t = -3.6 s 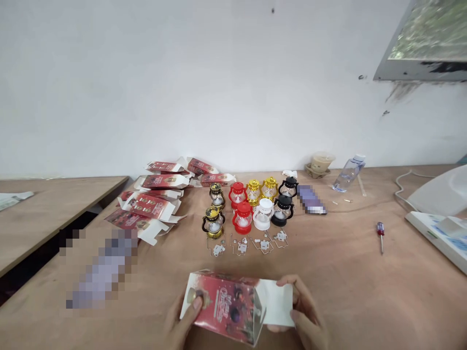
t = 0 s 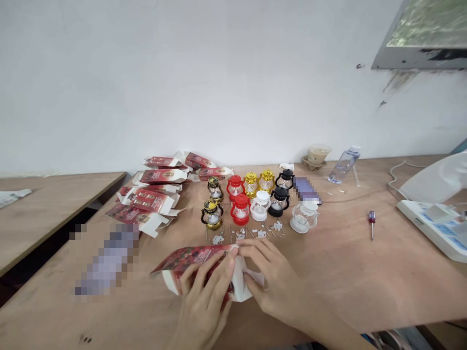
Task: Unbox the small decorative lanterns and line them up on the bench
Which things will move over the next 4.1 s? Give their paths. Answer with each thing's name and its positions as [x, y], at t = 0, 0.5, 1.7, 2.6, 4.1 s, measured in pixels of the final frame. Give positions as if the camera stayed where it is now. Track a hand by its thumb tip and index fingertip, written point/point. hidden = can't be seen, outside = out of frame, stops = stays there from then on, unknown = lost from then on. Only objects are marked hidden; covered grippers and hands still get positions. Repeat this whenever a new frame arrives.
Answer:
red printed cardboard box: [201, 269] [199, 282] [236, 321] [166, 149] hidden
left hand: [220, 283]/[234, 261] [227, 293]/[238, 265] unknown
right hand: [251, 271]/[236, 256] [250, 276]/[232, 261] [245, 319]/[238, 301] [290, 241]/[286, 237] [311, 199]/[314, 186]

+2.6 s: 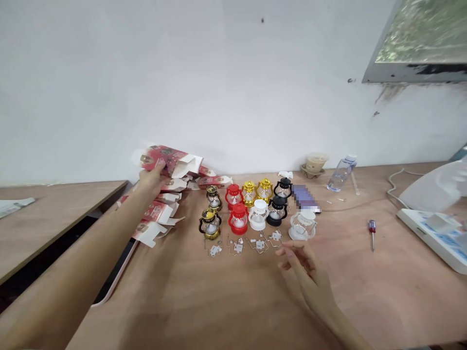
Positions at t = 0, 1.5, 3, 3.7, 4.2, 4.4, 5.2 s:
red printed cardboard box: [168, 160] hidden [163, 175] stops
white mini lantern: [302, 226] [302, 226] [238, 257] [235, 267] [235, 267] [231, 266] [223, 271]
thin wire lantern handle: hidden hidden hidden [256, 270] [259, 277] [301, 239] [288, 237]
small white battery cover: hidden hidden hidden hidden hidden [213, 264] [223, 277]
right hand: [287, 253]/[284, 249] [307, 210]/[311, 196] [249, 271]/[248, 260] [263, 250]/[266, 264] [264, 253]/[266, 265] [310, 230]/[310, 236] [239, 275]/[239, 275]

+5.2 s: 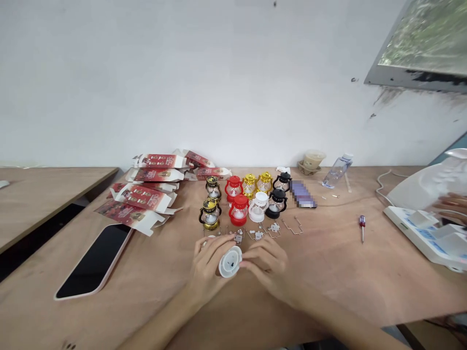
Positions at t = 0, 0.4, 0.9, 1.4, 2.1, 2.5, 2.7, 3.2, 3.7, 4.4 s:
small white battery cover: [230, 262] [265, 243] [293, 228] [289, 223] stops
left hand: [233, 260]/[236, 245] [234, 260]/[239, 246] [232, 254]/[231, 240] [233, 255]/[233, 241] [234, 258]/[236, 247] [228, 250]/[228, 239] [229, 251]/[228, 241] [232, 255]/[230, 243] stops
right hand: [243, 261]/[243, 262] [233, 266]/[235, 269] [295, 222]/[294, 225] [252, 249]/[249, 250] [233, 257]/[238, 265] [287, 218]/[288, 225] [290, 212]/[295, 222] [234, 256]/[238, 260] [223, 260]/[229, 267] [229, 259]/[231, 268]

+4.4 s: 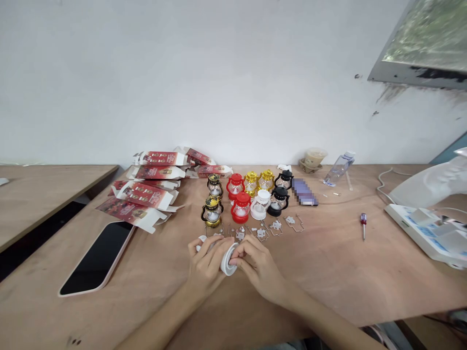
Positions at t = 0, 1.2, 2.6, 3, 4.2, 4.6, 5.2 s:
white mini lantern: [224, 256] [225, 247] [243, 234] [244, 245] [301, 222] [300, 197] [295, 198]
left hand: [232, 253]/[235, 242] [237, 245]/[233, 237] [262, 245]/[257, 220] [263, 256]/[260, 231] [268, 237]/[281, 252] [248, 266]/[247, 269] [207, 229]/[197, 221]
right hand: [232, 257]/[235, 265] [238, 249]/[238, 251] [291, 220]/[304, 227] [300, 217]/[292, 219] [305, 228]/[303, 216] [296, 198]/[300, 192] [300, 192]/[312, 180]

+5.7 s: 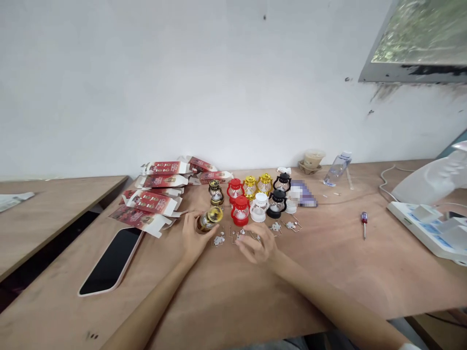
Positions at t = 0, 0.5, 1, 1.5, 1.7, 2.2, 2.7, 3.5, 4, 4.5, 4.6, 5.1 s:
bronze mini lantern: [209, 220] [231, 234] [249, 214] [251, 231] [249, 233] [240, 239] [236, 242] [241, 236] [238, 241] [242, 235] stops
left hand: [215, 223]/[205, 215] [224, 243]/[219, 225] [218, 236]/[218, 239] [218, 238]/[214, 239] [216, 239]/[215, 243] [217, 228]/[217, 229] [228, 243]/[233, 245] [217, 237]/[218, 240] [229, 244]/[235, 242] [215, 227]/[218, 226] [218, 231]/[220, 231] [220, 231]/[221, 234]
right hand: [241, 238]/[240, 241] [240, 242]/[240, 225] [254, 230]/[248, 226] [235, 246]/[241, 238] [236, 245]/[240, 231] [247, 245]/[240, 234] [245, 250]/[237, 238] [245, 243]/[241, 232] [246, 247]/[238, 235] [244, 242]/[242, 231] stops

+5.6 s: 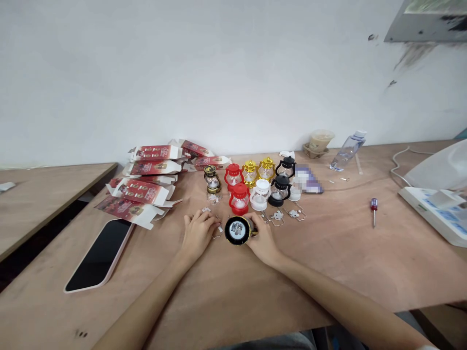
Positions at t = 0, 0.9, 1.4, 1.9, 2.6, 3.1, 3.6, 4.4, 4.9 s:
bronze mini lantern: [240, 229] [237, 235] [237, 238] [247, 228] [254, 219] [248, 223] [242, 229] stops
small white battery cover: [206, 210] [206, 210] [206, 210] [206, 210] [206, 210] [205, 213] [229, 234] [235, 239] [232, 234]
left hand: [216, 221]/[219, 225] [227, 232]/[231, 235] [234, 234]/[229, 227] [214, 219]/[217, 219] [218, 232]/[215, 233] [206, 214]/[205, 214] [226, 242]/[229, 235] [228, 242]/[237, 235] [226, 243]/[232, 241]
right hand: [243, 234]/[240, 224] [245, 238]/[237, 227] [248, 241]/[237, 229] [246, 232]/[243, 221] [238, 228]/[248, 216] [238, 232]/[245, 217] [243, 234]/[242, 220] stops

